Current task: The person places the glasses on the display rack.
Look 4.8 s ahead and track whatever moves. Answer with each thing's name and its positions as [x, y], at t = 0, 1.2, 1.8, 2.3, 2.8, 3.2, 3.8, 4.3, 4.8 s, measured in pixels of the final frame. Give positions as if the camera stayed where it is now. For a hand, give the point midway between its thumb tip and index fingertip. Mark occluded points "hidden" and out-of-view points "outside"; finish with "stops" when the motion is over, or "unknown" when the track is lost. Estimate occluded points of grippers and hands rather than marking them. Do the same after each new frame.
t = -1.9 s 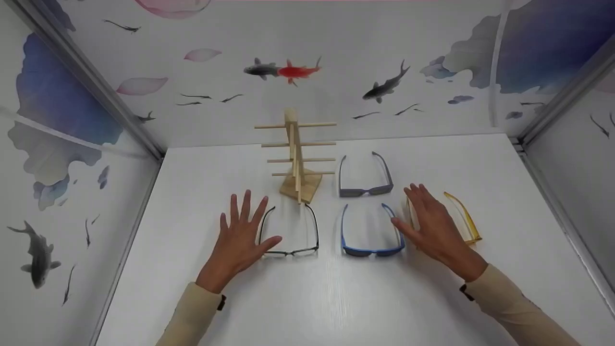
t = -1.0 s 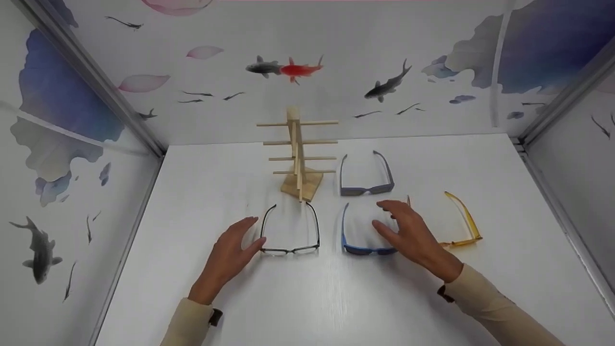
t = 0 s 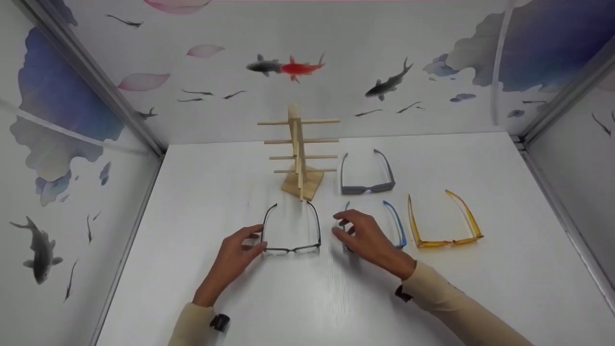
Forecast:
black-framed eyeglasses: [291, 250] [291, 250] [291, 250] [293, 251] [295, 247] [299, 240] [303, 229] [304, 221] [304, 216]
left hand: [271, 235] [270, 236] [268, 236] [269, 236] [270, 232] [274, 224] [279, 212] [281, 206] [282, 201]
right hand: [337, 224] [328, 232] [323, 231] [325, 233] [329, 231] [333, 224] [337, 213] [337, 205] [337, 200]

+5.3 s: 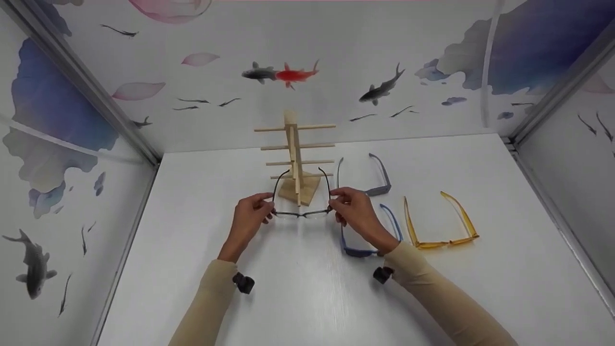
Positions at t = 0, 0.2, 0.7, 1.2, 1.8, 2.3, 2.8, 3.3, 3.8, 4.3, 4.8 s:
black-framed eyeglasses: [301, 214] [301, 211] [300, 206] [299, 203] stops
left hand: [279, 199] [279, 196] [278, 192] [277, 187] [278, 186] [278, 187] [273, 190] [269, 203] [276, 216] [281, 223] [290, 228]
right hand: [333, 199] [333, 197] [332, 192] [331, 190] [330, 187] [331, 186] [338, 189] [351, 195] [359, 203] [368, 208] [377, 213]

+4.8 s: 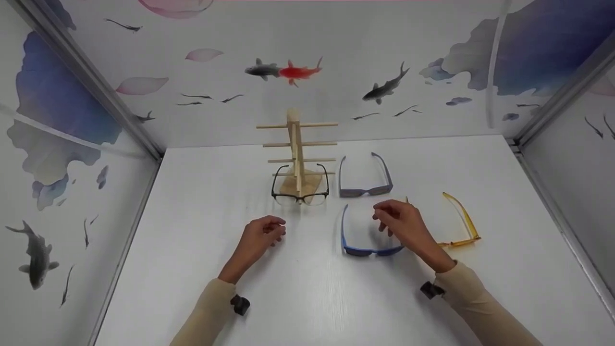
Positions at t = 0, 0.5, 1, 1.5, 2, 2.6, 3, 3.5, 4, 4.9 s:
left hand: [291, 226] [303, 231] [314, 233] [324, 236] [335, 238] [345, 236] [346, 234] [346, 234] [342, 234] [334, 229]
right hand: [378, 212] [388, 218] [401, 224] [406, 229] [405, 232] [403, 235] [402, 236] [401, 238] [399, 239] [392, 235]

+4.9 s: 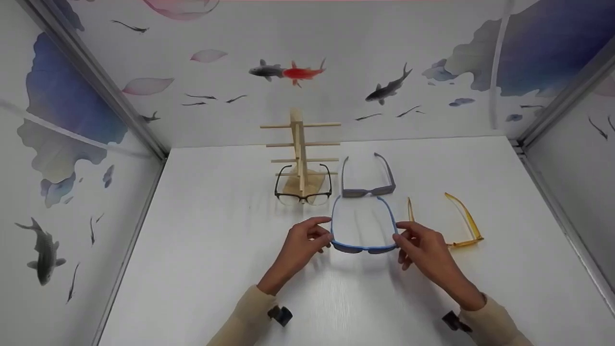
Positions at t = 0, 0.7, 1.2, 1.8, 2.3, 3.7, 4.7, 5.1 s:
blue sunglasses: [364, 249] [357, 242] [348, 238] [338, 233] [327, 226] [312, 207] [311, 204] [310, 199]
left hand: [336, 228] [327, 222] [318, 218] [308, 214] [297, 209] [283, 189] [282, 186] [282, 183]
right hand: [395, 235] [387, 228] [378, 222] [370, 217] [359, 208] [345, 191] [345, 188] [344, 185]

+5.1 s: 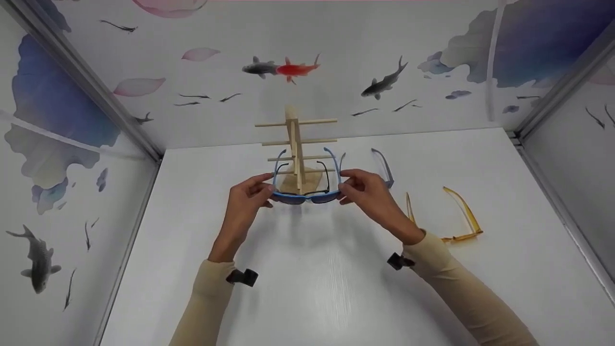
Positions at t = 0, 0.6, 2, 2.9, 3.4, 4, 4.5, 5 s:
blue sunglasses: [307, 197] [304, 190] [299, 183] stops
left hand: [279, 182] [276, 175] [275, 170] [271, 173] [269, 187] [282, 197] [298, 209] [311, 219]
right hand: [342, 182] [338, 174] [333, 170] [338, 171] [358, 178] [375, 188] [387, 196] [402, 201]

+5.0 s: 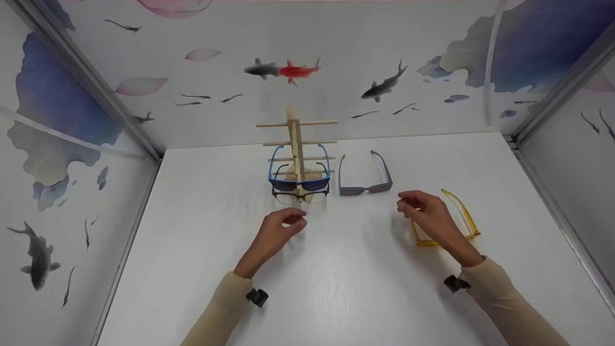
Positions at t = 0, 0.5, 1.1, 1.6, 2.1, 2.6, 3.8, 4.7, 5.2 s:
left hand: [310, 219] [324, 226] [338, 227] [351, 227] [372, 230] [388, 231] [418, 239] [421, 238] [415, 234]
right hand: [401, 202] [418, 205] [445, 211] [463, 215] [471, 219] [475, 222] [472, 224] stops

